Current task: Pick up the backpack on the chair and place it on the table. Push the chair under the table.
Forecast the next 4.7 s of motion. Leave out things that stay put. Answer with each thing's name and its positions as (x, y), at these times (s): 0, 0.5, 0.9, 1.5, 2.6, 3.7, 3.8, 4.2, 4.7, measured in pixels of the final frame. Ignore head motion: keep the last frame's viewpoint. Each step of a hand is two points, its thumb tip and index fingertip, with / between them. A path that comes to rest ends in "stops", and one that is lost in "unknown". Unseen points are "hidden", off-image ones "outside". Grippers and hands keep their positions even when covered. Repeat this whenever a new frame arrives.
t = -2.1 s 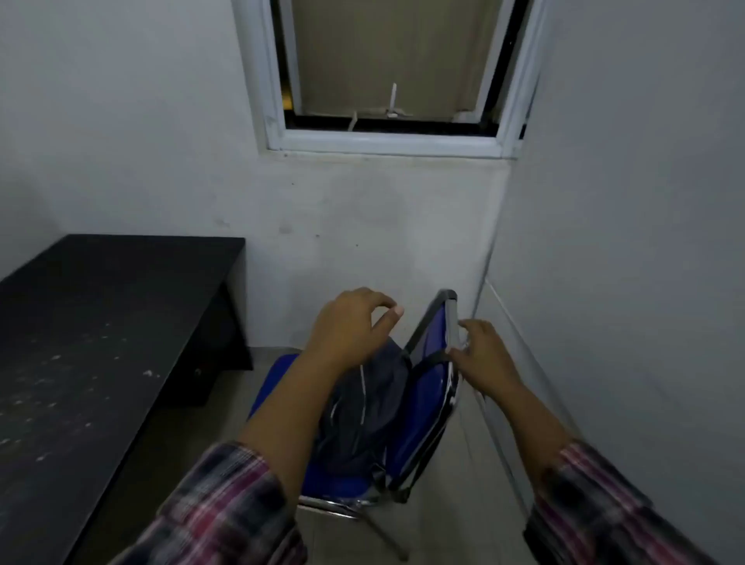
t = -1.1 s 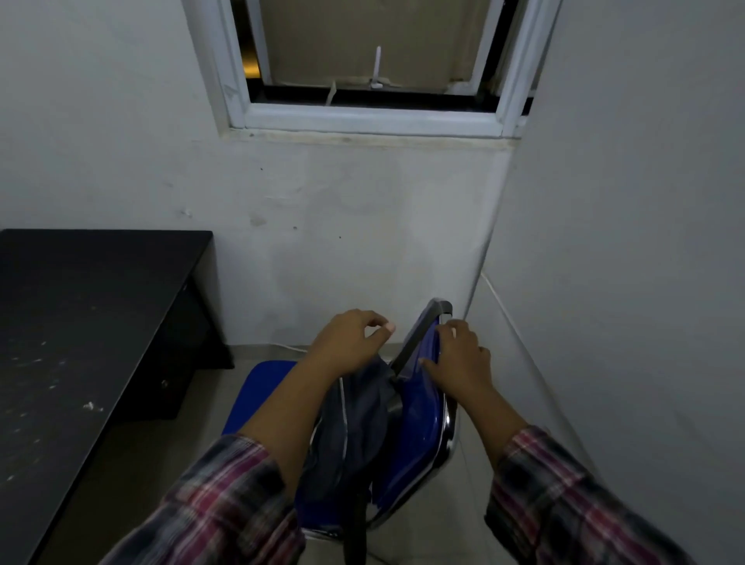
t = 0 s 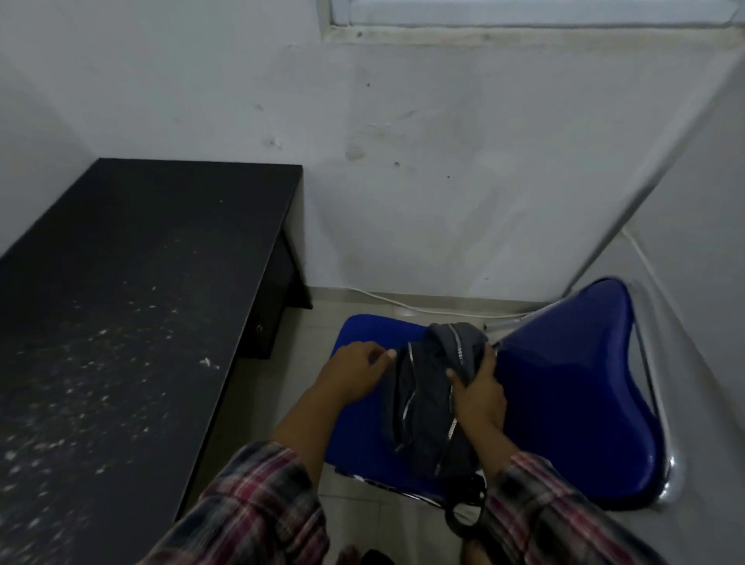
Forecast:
dark gray backpack: (433, 398) (405, 360) (322, 254) (162, 143) (187, 148) (189, 174) stops
left hand: (393, 353)/(383, 353) (370, 363)/(351, 359) (273, 337)/(324, 373) (128, 251)/(212, 224) (107, 164)/(116, 183) (135, 195)/(117, 228) (136, 192)/(119, 223) (248, 197)/(247, 208) (401, 225)/(381, 223)
right hand: (449, 369)/(484, 344) (430, 292)/(429, 288) (325, 133)/(336, 112) outside (234, 115)/(241, 107) (220, 210)/(221, 181) (224, 208)/(229, 182) (327, 200)/(340, 177) (465, 244)/(483, 224)

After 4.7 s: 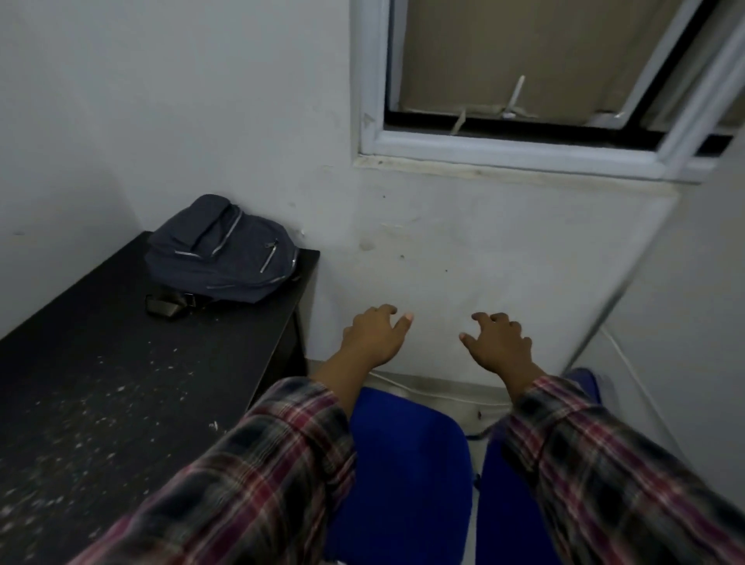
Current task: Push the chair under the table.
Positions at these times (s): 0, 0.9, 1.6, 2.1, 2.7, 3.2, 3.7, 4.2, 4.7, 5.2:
blue chair with metal frame: (436, 478) (426, 477) (373, 485) (349, 558) outside (306, 532) outside outside outside outside
left hand: (410, 313)/(392, 310) outside/(604, 503) outside outside outside outside outside outside outside outside
right hand: (462, 333)/(477, 317) (612, 449)/(610, 411) outside/(545, 543) outside outside outside/(463, 557) outside/(451, 526) outside outside outside

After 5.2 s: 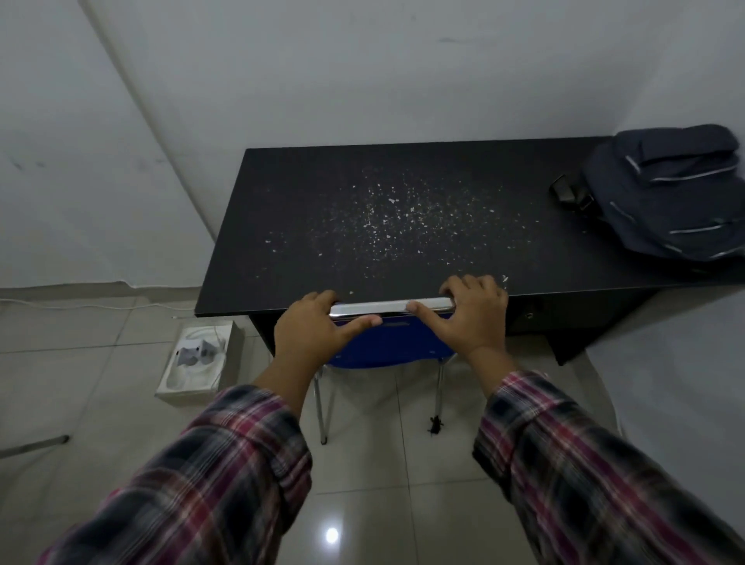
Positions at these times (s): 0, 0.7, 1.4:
blue chair with metal frame: (384, 340) (463, 399) (458, 381)
left hand: (377, 318)/(341, 306) (460, 382)/(404, 364) (446, 357)/(397, 345)
right hand: (410, 303)/(445, 300) (506, 376)/(533, 366) (495, 354)/(506, 342)

